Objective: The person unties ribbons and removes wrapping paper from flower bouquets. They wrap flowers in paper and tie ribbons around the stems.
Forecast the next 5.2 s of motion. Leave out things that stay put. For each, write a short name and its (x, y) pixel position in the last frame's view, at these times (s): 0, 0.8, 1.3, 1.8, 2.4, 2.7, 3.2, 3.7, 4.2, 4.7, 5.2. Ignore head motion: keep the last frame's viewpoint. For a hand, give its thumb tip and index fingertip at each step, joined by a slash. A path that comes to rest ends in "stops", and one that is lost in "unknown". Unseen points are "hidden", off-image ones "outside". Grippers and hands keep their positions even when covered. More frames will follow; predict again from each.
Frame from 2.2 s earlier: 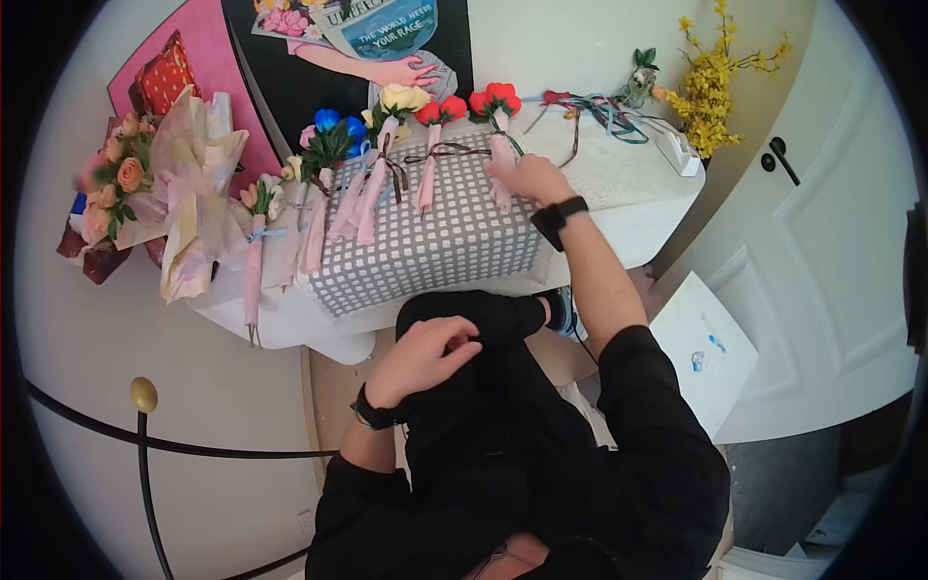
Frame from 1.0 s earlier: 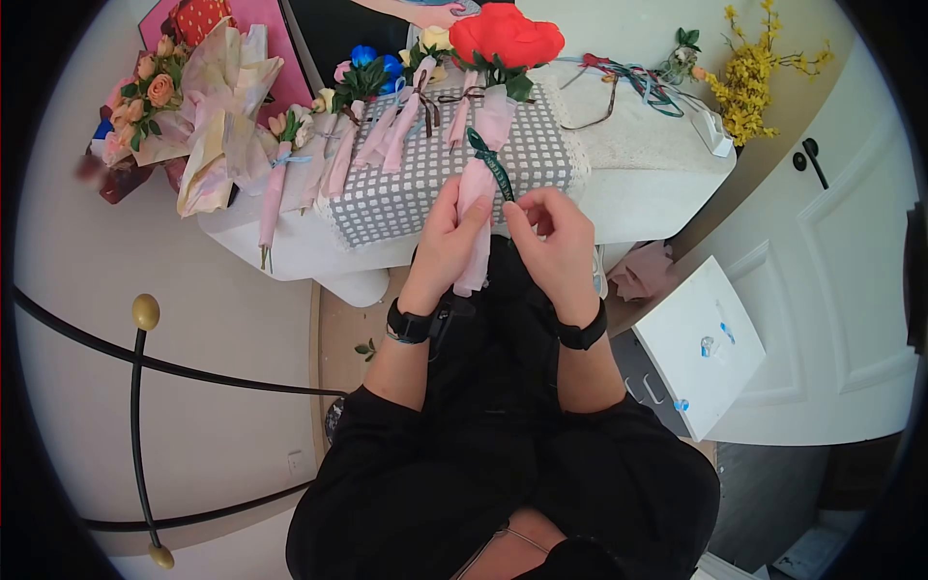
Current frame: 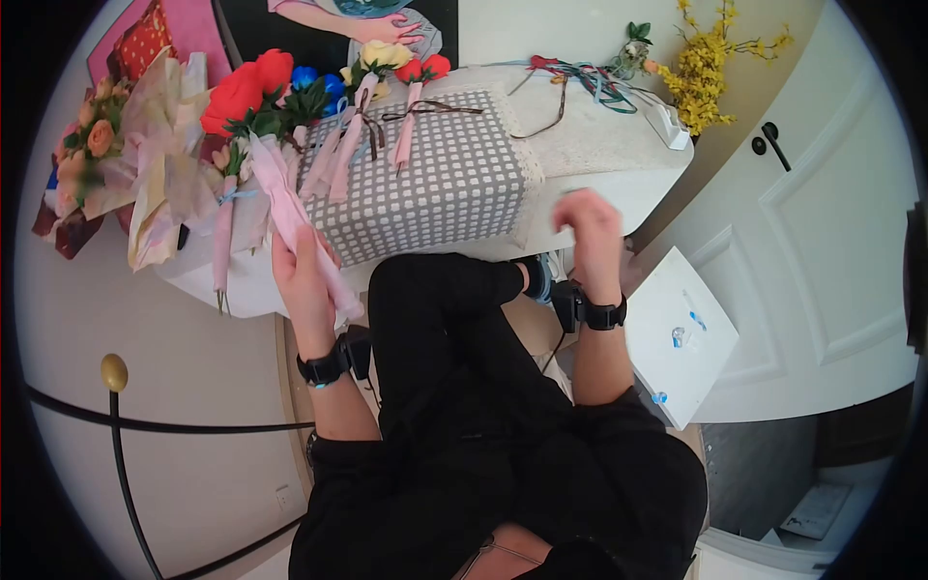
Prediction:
bunch of three red roses: (249, 104) (287, 106) hidden hidden (391, 82) (488, 96) (494, 145) (483, 112) (507, 121) (575, 155) (561, 161)
pink wrapping paper: (294, 225) (308, 217) hidden hidden (390, 208) (456, 220) (456, 262) (454, 233) (459, 248) (440, 249) (403, 250)
dark green ribbon: (498, 110) (539, 49) (522, 65) (522, 65) (522, 65) hidden hidden hidden hidden hidden hidden
loose brown ribbon: (558, 115) (543, 130) (547, 127) (527, 114) (532, 84) (532, 84) (532, 84) hidden hidden hidden hidden
left hand: (302, 226)/(305, 224) (320, 234)/(319, 232) unknown
right hand: (570, 204)/(559, 215) (539, 92)/(543, 101) (558, 126)/(553, 126) (544, 119)/(547, 119) (458, 163)/(446, 152) (453, 181)/(449, 179) (469, 225)/(456, 212) (460, 216)/(458, 190) (461, 212)/(463, 185) (495, 214)/(497, 185) (521, 215)/(518, 190)

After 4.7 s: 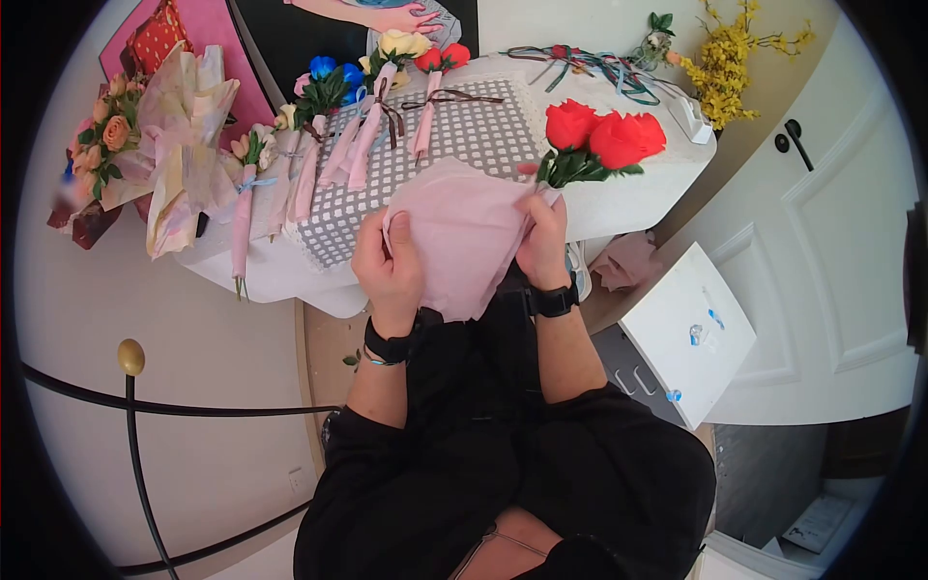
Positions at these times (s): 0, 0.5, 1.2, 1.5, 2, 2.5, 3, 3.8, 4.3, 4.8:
bunch of three red roses: (594, 146) (580, 153) (555, 115) (556, 135) (525, 24) (496, 47) (495, 58) stops
pink wrapping paper: (457, 239) (419, 240) (383, 233) (366, 234) (369, 248) (359, 250) (395, 250) (580, 128) (624, 115) (624, 113)
left hand: (398, 214)/(399, 214) (325, 220)/(333, 224) (299, 250)/(305, 251) (280, 256)/(288, 255) (272, 270)/(282, 269) (270, 265)/(280, 266) (297, 257)/(307, 261) (417, 212)/(408, 187) (421, 257)/(425, 260) (419, 258)/(423, 262)
right hand: (513, 205)/(516, 175) (539, 206)/(536, 181) (556, 167)/(553, 153) (555, 147)/(543, 149) (510, 49)/(509, 51) (476, 50)/(485, 60) (521, 105)/(519, 103) (663, 163)/(649, 152) (664, 120)/(688, 106) (466, 92)/(492, 93)

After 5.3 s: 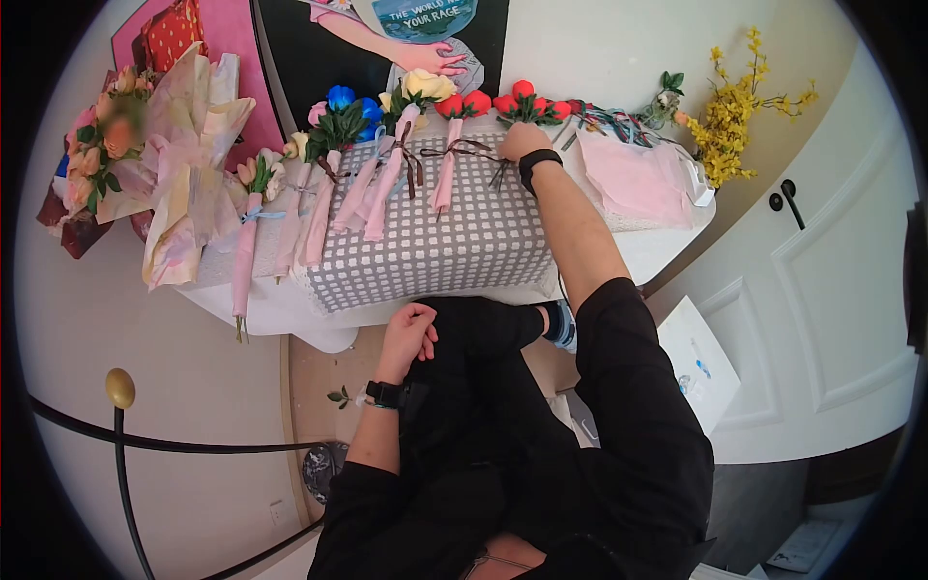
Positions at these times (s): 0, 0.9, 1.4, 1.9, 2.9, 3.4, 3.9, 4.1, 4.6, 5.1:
bunch of two red roses: (463, 107) (463, 107) (463, 107) (463, 107) (463, 107) (463, 107) (463, 107) (463, 107) (462, 106) (477, 73)
pink wrapping paper: (445, 168) (445, 168) (445, 168) (445, 168) (445, 168) (445, 168) (445, 168) (445, 168) (454, 163) (467, 238)
dark brown ribbon: (457, 148) (457, 148) (457, 148) (457, 148) (457, 148) (457, 148) (457, 148) (457, 148) (457, 144) (476, 196)
right hand: (506, 145)/(514, 142) (528, 145)/(540, 151) (543, 148)/(546, 152) (510, 148)/(518, 146) (544, 137)/(551, 140) (507, 152)/(520, 147) (514, 142)/(522, 143) (491, 137)/(504, 140) (448, 164)/(459, 171) (467, 277)/(482, 281)

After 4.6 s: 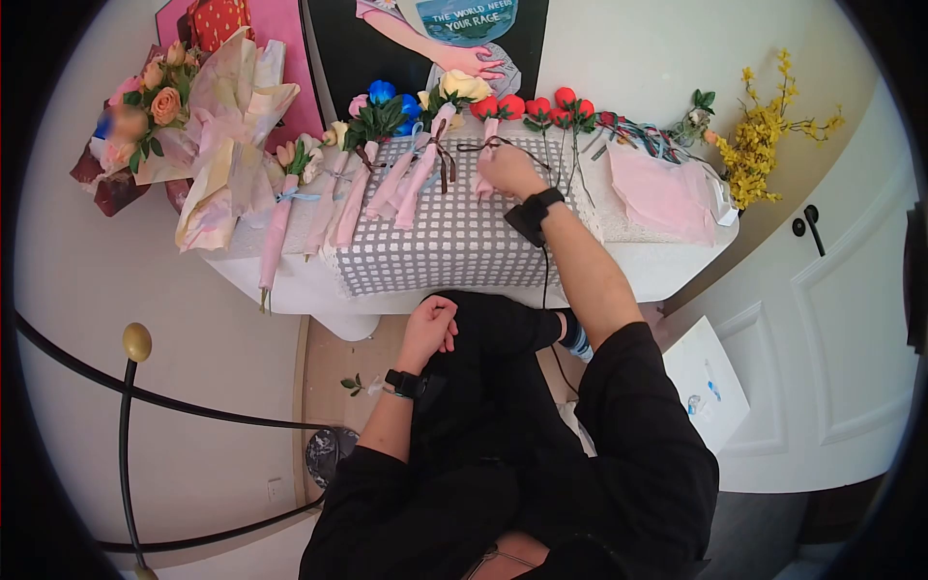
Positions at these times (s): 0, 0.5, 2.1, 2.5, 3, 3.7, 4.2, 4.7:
bunch of two red roses: (497, 109) (514, 79) (328, 167) (371, 155) (588, 217) (596, 251) (576, 218) (596, 240)
pink wrapping paper: (486, 162) (488, 223) (357, 281) (382, 266) (510, 286) (495, 313) (479, 318) (479, 319)
dark brown ribbon: (490, 145) (503, 192) (660, 75) hidden hidden hidden hidden hidden
left hand: (452, 307)/(455, 310) (467, 272)/(475, 263) (379, 299)/(386, 300) (403, 288)/(406, 286) (507, 314)/(495, 298) (451, 323)/(462, 310) (408, 330)/(422, 311) (399, 330)/(417, 318)
right hand: (480, 163)/(490, 171) (489, 267)/(502, 273) (641, 114)/(636, 111) (577, 136)/(569, 134) (538, 242)/(523, 232) (546, 263)/(532, 243) (526, 271)/(523, 252) (551, 290)/(548, 256)

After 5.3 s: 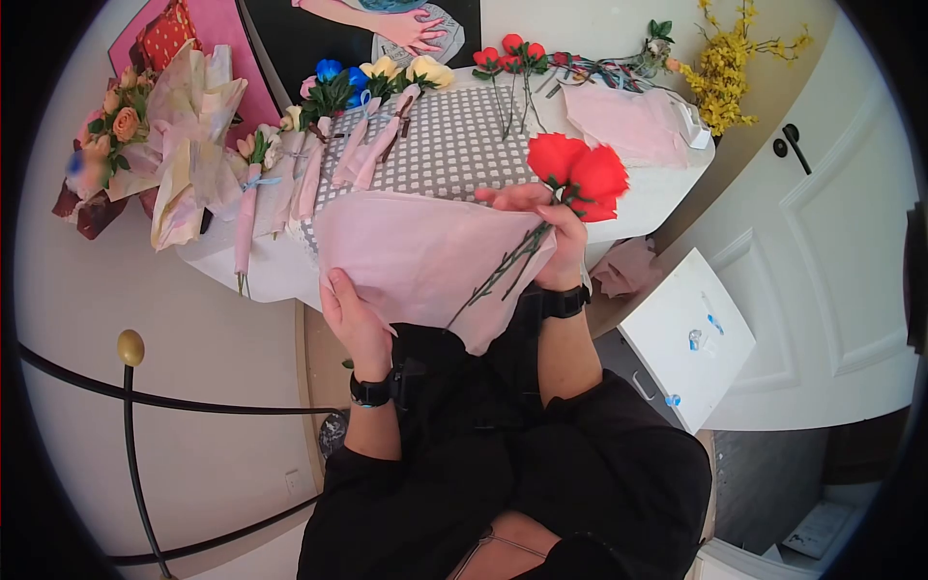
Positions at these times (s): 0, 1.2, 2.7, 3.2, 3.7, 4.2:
bunch of two red roses: (574, 180) (508, 23) stops
pink wrapping paper: (431, 265) (369, 257) (494, 188) (629, 101) (623, 117) (625, 123)
yellow rose bouquet in pink paper: (402, 110) (402, 110) (402, 110) (402, 110) (402, 110) (423, 97)
left hand: (329, 271)/(342, 253) (291, 280)/(302, 267) (365, 245)/(388, 239) (370, 259)/(389, 265) (379, 154)/(370, 143) (402, 128)/(395, 134)
right hand: (546, 207)/(518, 198) (491, 39)/(506, 42) (609, 208)/(588, 210) (687, 124)/(681, 131) (635, 152)/(640, 140) (502, 203)/(497, 192)

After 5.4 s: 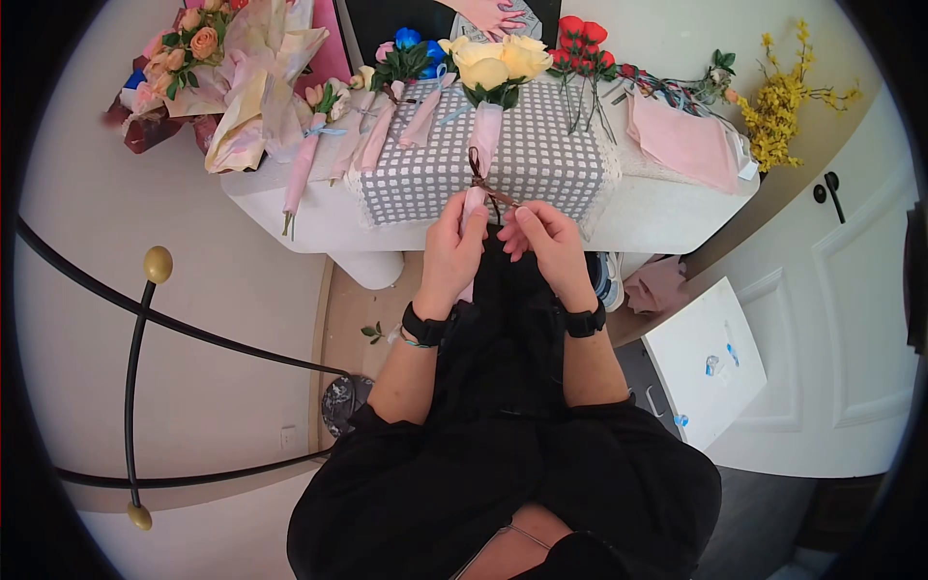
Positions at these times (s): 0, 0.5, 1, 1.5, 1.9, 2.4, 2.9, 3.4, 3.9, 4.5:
yellow rose bouquet in pink paper: (486, 138) (542, 149) (569, 167) (510, 152) (449, 139) (438, 148) (452, 146) (530, 155) (553, 189) (514, 175)
dark brown ribbon: (486, 186) (530, 203) (553, 225) (529, 218) (641, 107) (703, 46) hidden hidden hidden hidden
left hand: (482, 208)/(485, 202) (528, 232)/(523, 220) (537, 251)/(547, 233) (500, 217)/(499, 213) (457, 196)/(467, 197) (448, 210)/(455, 207) (457, 208)/(463, 207) (503, 218)/(490, 197) (526, 267)/(518, 244) (503, 233)/(492, 221)
right hand: (518, 213)/(506, 216) (546, 271)/(544, 269) (552, 275)/(545, 272) (568, 261)/(562, 272) (720, 227)/(706, 221) (672, 70)/(667, 72) (600, 89)/(599, 96) (506, 171)/(514, 152) (558, 184)/(508, 159) (506, 186)/(507, 163)

